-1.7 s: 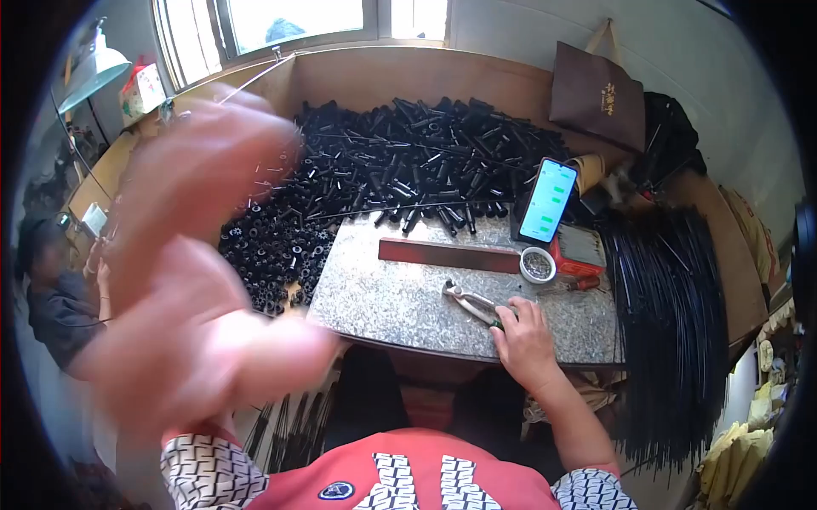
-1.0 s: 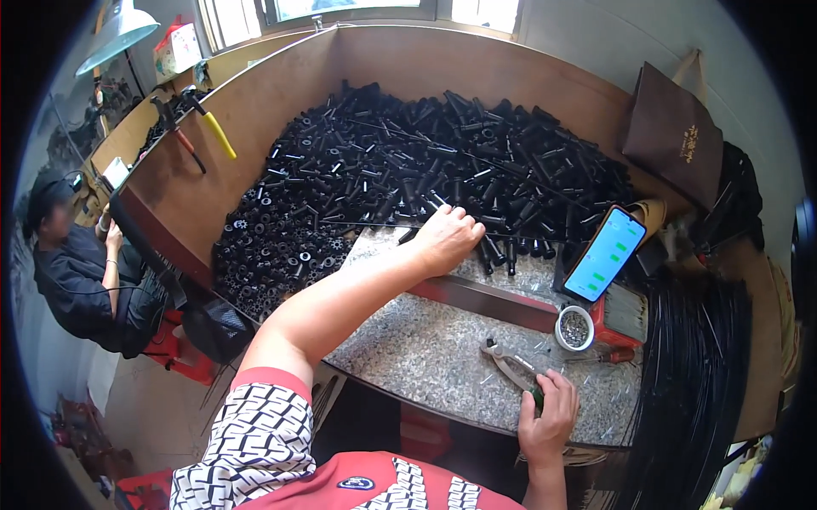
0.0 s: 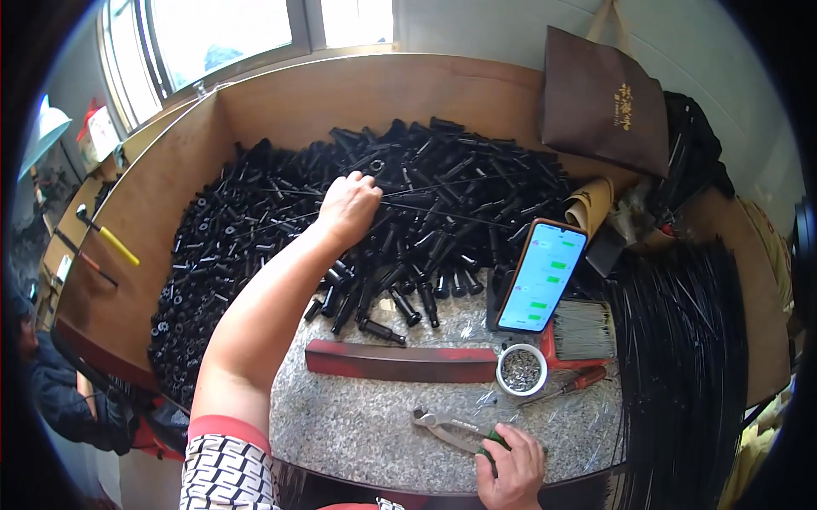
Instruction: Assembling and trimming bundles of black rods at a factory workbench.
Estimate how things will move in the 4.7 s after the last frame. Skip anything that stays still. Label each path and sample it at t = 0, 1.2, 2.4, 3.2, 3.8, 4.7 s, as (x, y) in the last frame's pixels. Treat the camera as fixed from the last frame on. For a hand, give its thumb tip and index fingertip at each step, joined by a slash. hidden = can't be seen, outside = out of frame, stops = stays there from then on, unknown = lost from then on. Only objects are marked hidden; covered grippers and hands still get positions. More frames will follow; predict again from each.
thin black rod: (389, 204) (426, 126) (380, 121) stops
pile of black plastic tubes: (408, 217) (408, 217) (356, 227) (365, 224) (387, 221) (410, 223)
left hand: (363, 207)/(370, 201) (466, 143)/(471, 133) (257, 188)/(252, 191) (268, 141)/(258, 139) (311, 145)/(303, 142) (386, 174)/(373, 149)

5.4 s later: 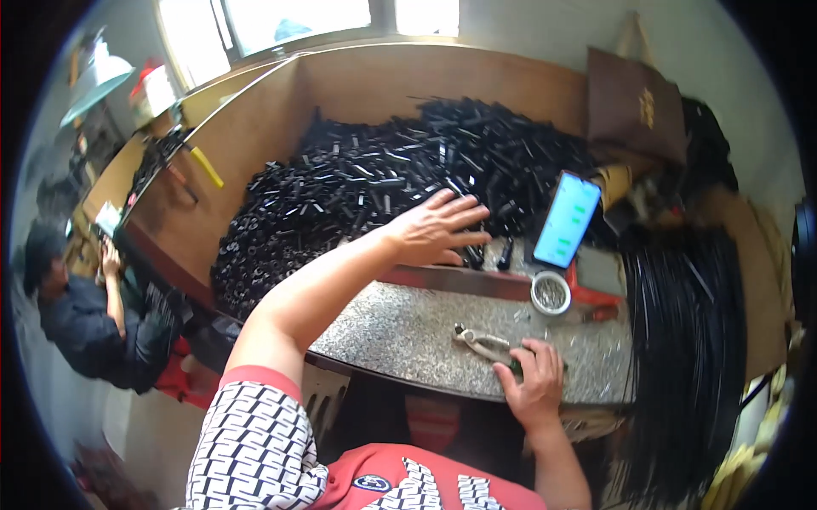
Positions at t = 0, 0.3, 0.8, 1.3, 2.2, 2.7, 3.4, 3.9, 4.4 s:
pile of black plastic tubes: (440, 166) (425, 173) (417, 170) (406, 182) (437, 175) stops
left hand: (458, 263)/(487, 235) (462, 267)/(490, 264) (474, 243)/(503, 227) (432, 272)/(441, 253) (417, 258)/(430, 220) (431, 225)/(451, 204) (420, 290)/(421, 261) (413, 278)/(398, 249) (413, 284)/(403, 256)
right hand: (500, 369)/(518, 356) (502, 372)/(515, 360) (509, 372)/(523, 359) (506, 366)/(519, 358) (507, 275)/(506, 246) (480, 244)/(479, 229) (539, 306)/(545, 288) unknown

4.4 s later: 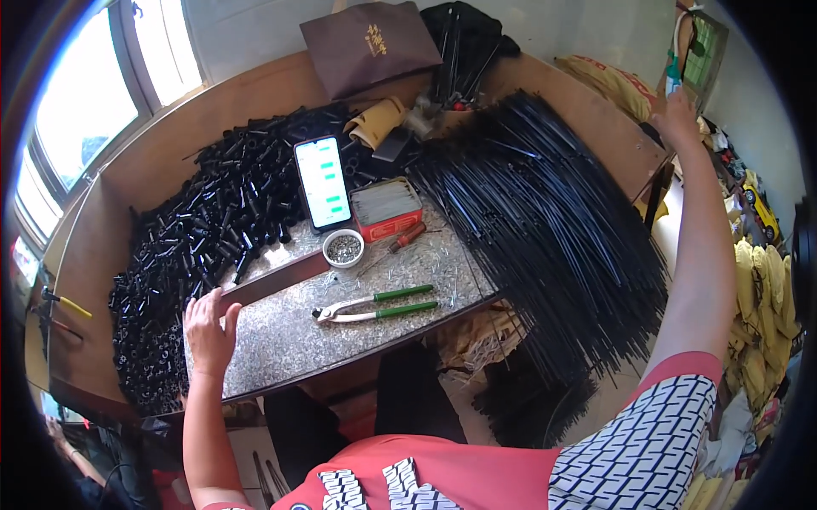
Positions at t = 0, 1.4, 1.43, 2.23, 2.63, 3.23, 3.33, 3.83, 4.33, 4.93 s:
bundle of black umbrella ribs: hidden hidden hidden (510, 169) (526, 130) (279, 137) (237, 188) (177, 267) (177, 266) (148, 307)
left hand: (235, 306)/(218, 290) (338, 435)/(330, 418) (344, 436)/(339, 421) (385, 447)/(390, 440) (381, 442)/(385, 434) (315, 393)/(315, 374) (281, 385)/(277, 368) (193, 374)/(186, 358) (238, 364)/(153, 328) (183, 317)/(156, 299)
right hand: (661, 116)/(670, 93) (505, 250)/(520, 248) (508, 245)/(521, 244) (520, 187)/(533, 198) (541, 142)/(557, 156) (347, 173)/(362, 204) (312, 206)/(329, 235) (237, 283)/(260, 305) (236, 304)/(252, 316) (264, 394)/(254, 366)

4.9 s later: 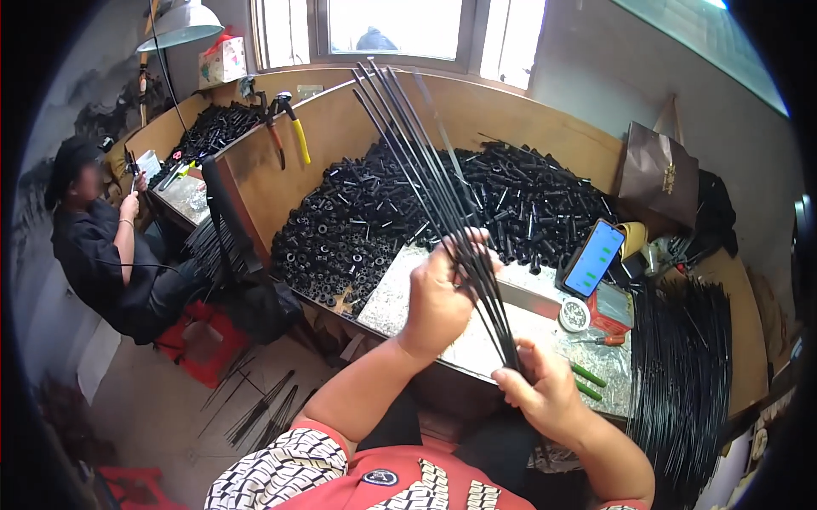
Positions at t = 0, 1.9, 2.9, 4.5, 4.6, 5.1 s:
bundle of black umbrella ribs: (457, 229) (469, 348) (491, 330) (488, 322) stops
left hand: (494, 270)/(481, 236) (466, 402)/(502, 358) (477, 394)/(496, 339) (477, 393)/(498, 342) (476, 392)/(499, 343) (476, 392)/(493, 336)
right hand: (498, 374)/(504, 347) (453, 410)/(453, 408) (492, 398)/(503, 368) (617, 315)/(618, 307) (618, 315)/(618, 309) (615, 299)/(611, 292)

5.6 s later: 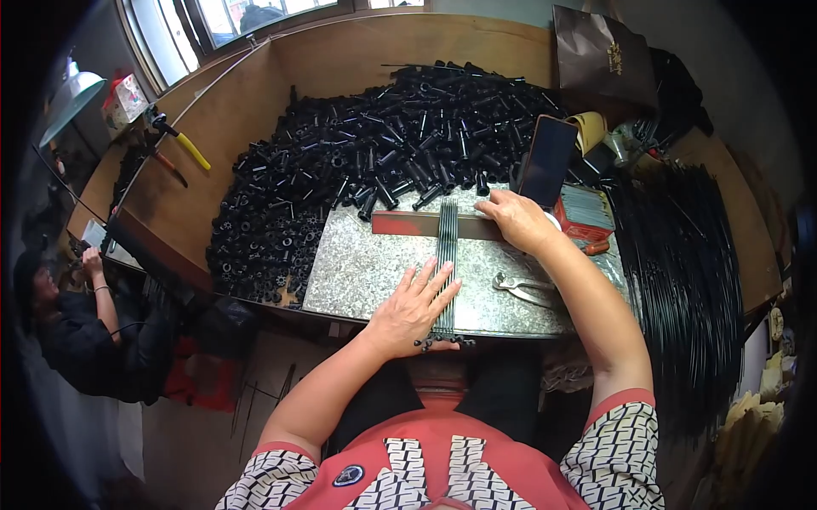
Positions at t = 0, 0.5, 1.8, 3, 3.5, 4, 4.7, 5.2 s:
right hand: (497, 215)/(482, 207) (493, 213)/(485, 207) (494, 208)/(492, 207) (484, 213)/(476, 207) (482, 214)/(474, 208) (484, 203)/(479, 191) (603, 220)/(605, 212) (603, 219)/(603, 214)

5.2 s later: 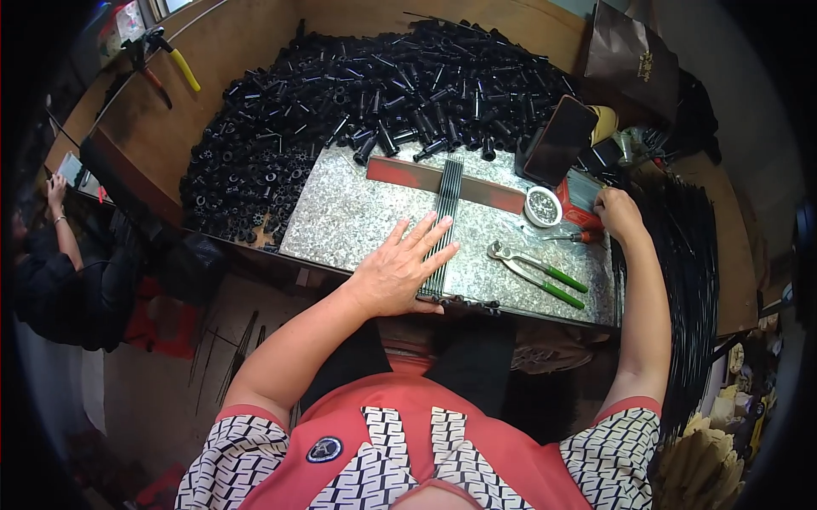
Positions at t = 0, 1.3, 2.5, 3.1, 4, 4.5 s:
right hand: (600, 210)/(601, 205) (498, 177)/(486, 166) (494, 175)/(480, 163) (483, 171)/(472, 163) (484, 172)/(460, 155) (592, 171)/(590, 157)

